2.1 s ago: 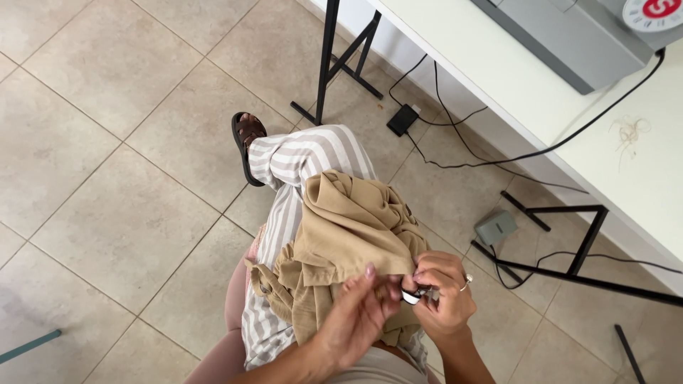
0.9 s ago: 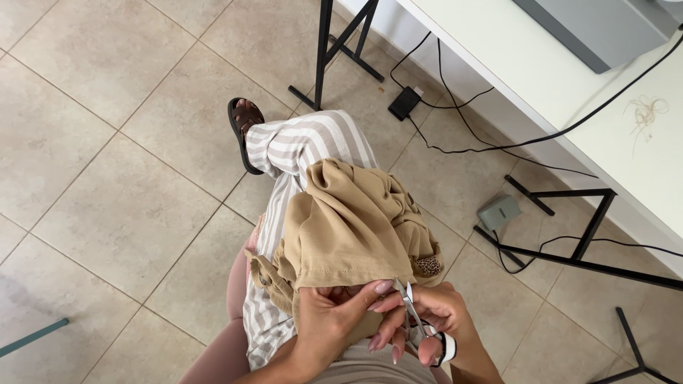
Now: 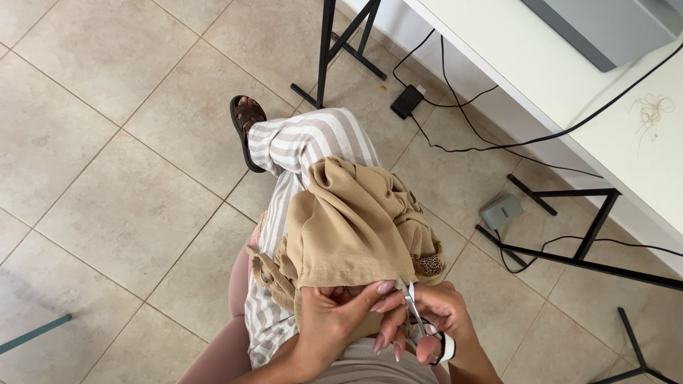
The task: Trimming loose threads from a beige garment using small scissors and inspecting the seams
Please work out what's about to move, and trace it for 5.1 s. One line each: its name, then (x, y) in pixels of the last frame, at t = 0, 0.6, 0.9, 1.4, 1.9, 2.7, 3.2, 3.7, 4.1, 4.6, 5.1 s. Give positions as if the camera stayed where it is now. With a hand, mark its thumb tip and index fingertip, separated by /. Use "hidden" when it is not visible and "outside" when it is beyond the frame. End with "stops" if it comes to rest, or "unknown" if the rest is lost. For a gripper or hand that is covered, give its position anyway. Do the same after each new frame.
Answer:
small scissors with black-and-white handles: (420, 321) (421, 322) (421, 322) (435, 320) (425, 326) (426, 329) (440, 325) (427, 328) stops
left hand: (385, 284)/(385, 292) (385, 283)/(381, 294) (384, 284)/(376, 308) (340, 272)/(312, 262) (387, 289)/(388, 306) (318, 266)/(299, 265) (388, 294)/(386, 305) (388, 291)/(383, 313) (387, 290)/(385, 305) (388, 291)/(381, 309) (391, 293)/(387, 308)
right hand: (419, 357)/(379, 312) (420, 361)/(378, 314) (419, 356)/(377, 312) (427, 356)/(389, 308) (424, 362)/(381, 320) (420, 368)/(380, 322) (429, 359)/(394, 314) (421, 364)/(382, 326) stops

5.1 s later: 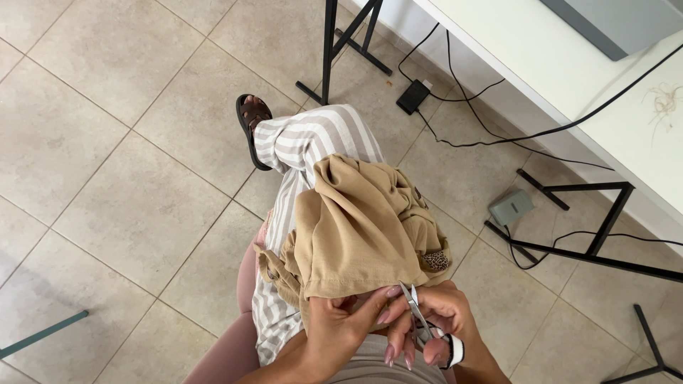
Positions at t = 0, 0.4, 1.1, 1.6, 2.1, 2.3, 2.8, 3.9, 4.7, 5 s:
beige garment: (357, 235) (358, 235) (356, 238) (377, 233) (364, 230) (361, 231) (362, 224) (359, 220) (358, 229) (356, 226)
small scissors with black-and-white handles: (425, 322) (423, 326) (493, 302) outside outside outside stops
left hand: (393, 291)/(389, 306) (391, 290)/(387, 304) (385, 300)/(369, 264) (384, 268)/(379, 257) (382, 257)/(386, 249) (351, 254)/(354, 247) (387, 260)/(396, 253) (373, 245)/(382, 250) (352, 242)/(362, 233) (357, 244)/(360, 265)
right hand: (427, 356)/(385, 325) (426, 361)/(387, 329) (499, 306)/(471, 316) outside outside (480, 256)/(462, 229) (390, 254)/(397, 248) (384, 245)/(382, 242) (387, 253)/(388, 251) (390, 251)/(390, 251)

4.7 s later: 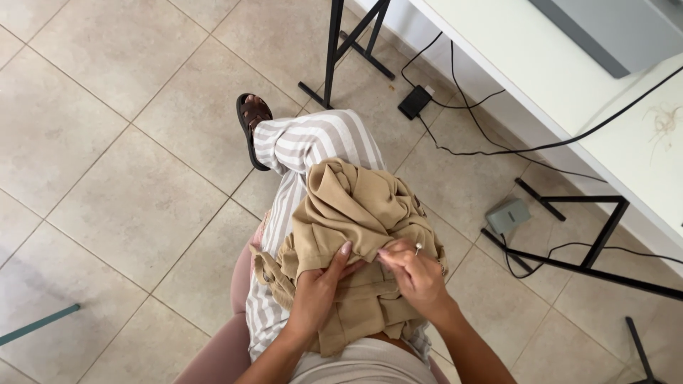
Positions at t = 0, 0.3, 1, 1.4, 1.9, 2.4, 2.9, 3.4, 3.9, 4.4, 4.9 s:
beige garment: (354, 235) (353, 232) (350, 236) (351, 236) (350, 239) (345, 236) (351, 238) (365, 252) (366, 241) (352, 237) (365, 253)
left hand: (349, 249)/(359, 239) (353, 251)/(356, 271) (359, 260)/(359, 274) (342, 275)/(366, 252) (344, 255)/(360, 289) (347, 261)/(342, 250) (357, 247)/(349, 242) (360, 252)/(351, 258) (354, 254)/(337, 286) (361, 252)/(360, 260) (349, 248)/(357, 236)
right hand: (382, 260)/(384, 258) (386, 258)/(386, 258) (405, 269)/(401, 269) (395, 262)/(395, 255) (378, 247)/(378, 242) (364, 243)/(363, 241) (398, 241)/(397, 243) (656, 135)/(638, 152) outside (394, 268)/(398, 265) (475, 269)/(462, 279)

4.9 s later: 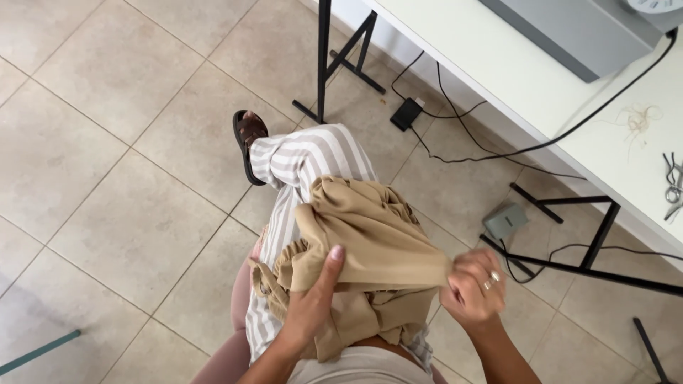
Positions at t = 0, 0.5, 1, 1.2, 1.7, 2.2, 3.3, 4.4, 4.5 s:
beige garment: (357, 256) (361, 241) (361, 244) (360, 243) (361, 238) (363, 246) (363, 241) stops
left hand: (340, 250)/(349, 240) (351, 233)/(396, 232) (373, 263)/(371, 286) (371, 262)/(366, 289) (381, 269)/(384, 240) (354, 268)/(371, 273) (395, 277)/(398, 274) (376, 253)/(376, 258) (374, 250)/(372, 253)
right hand: (465, 268)/(453, 278) (381, 276)/(401, 279) (410, 264)/(415, 275) (415, 266)/(423, 270) (414, 261)/(415, 247) (415, 264)/(411, 249) (393, 280)/(412, 276) (392, 305)/(387, 292) (401, 306)/(394, 301)

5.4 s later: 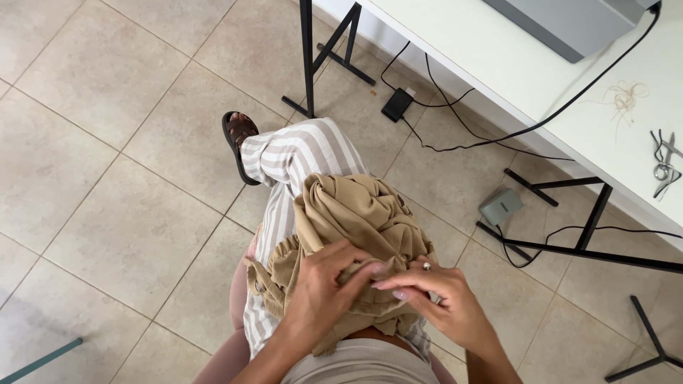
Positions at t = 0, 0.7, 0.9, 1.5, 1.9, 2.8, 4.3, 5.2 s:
beige garment: (350, 235) (347, 233) (348, 232) (346, 237) (348, 241) (346, 221) (349, 230) (356, 250)
left hand: (377, 267)/(377, 261) (362, 257)/(365, 257) (371, 264)/(376, 267) (376, 280)/(379, 286) (372, 286)/(377, 294) (389, 239)/(396, 222) (356, 250)/(366, 251) (326, 282)/(325, 288)
right hand: (397, 288)/(380, 283) (402, 277)/(395, 281) (415, 278)/(405, 288) (415, 266)/(409, 265) (433, 276)/(429, 281) (368, 257)/(377, 225) (375, 272)/(379, 273) (420, 265)/(412, 257)

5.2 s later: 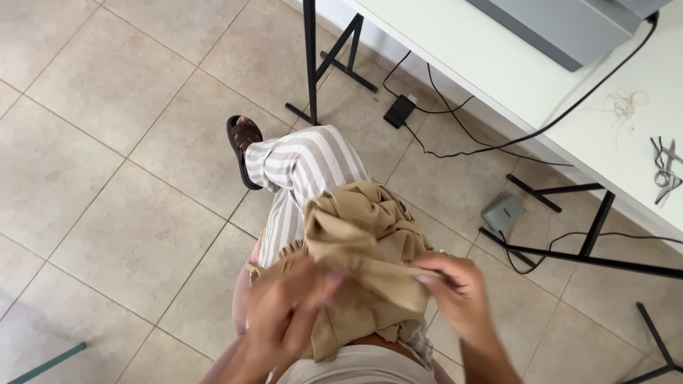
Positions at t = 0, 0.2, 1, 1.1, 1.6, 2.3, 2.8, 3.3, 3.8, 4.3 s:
beige garment: (357, 256) (366, 264) (353, 251) (354, 252) (356, 253) (356, 255) (358, 237) (374, 253) (389, 265) (438, 259)
left hand: (328, 288)/(327, 294) (318, 284)/(328, 278) (332, 281)/(338, 276) (332, 277)/(339, 277) (354, 294)/(361, 287) (359, 297)/(368, 297) (380, 295)/(380, 293) (399, 315)/(374, 327) (518, 199)/(510, 207) (604, 95)/(655, 91)
right hand: (422, 270)/(413, 262) (426, 250)/(410, 250) (371, 263)/(370, 258) (378, 262)/(375, 253) (381, 266)/(390, 281) (390, 268)/(392, 266) (383, 272)/(375, 269) (398, 298)/(391, 306) (431, 278)/(417, 277) (388, 281)/(378, 267)

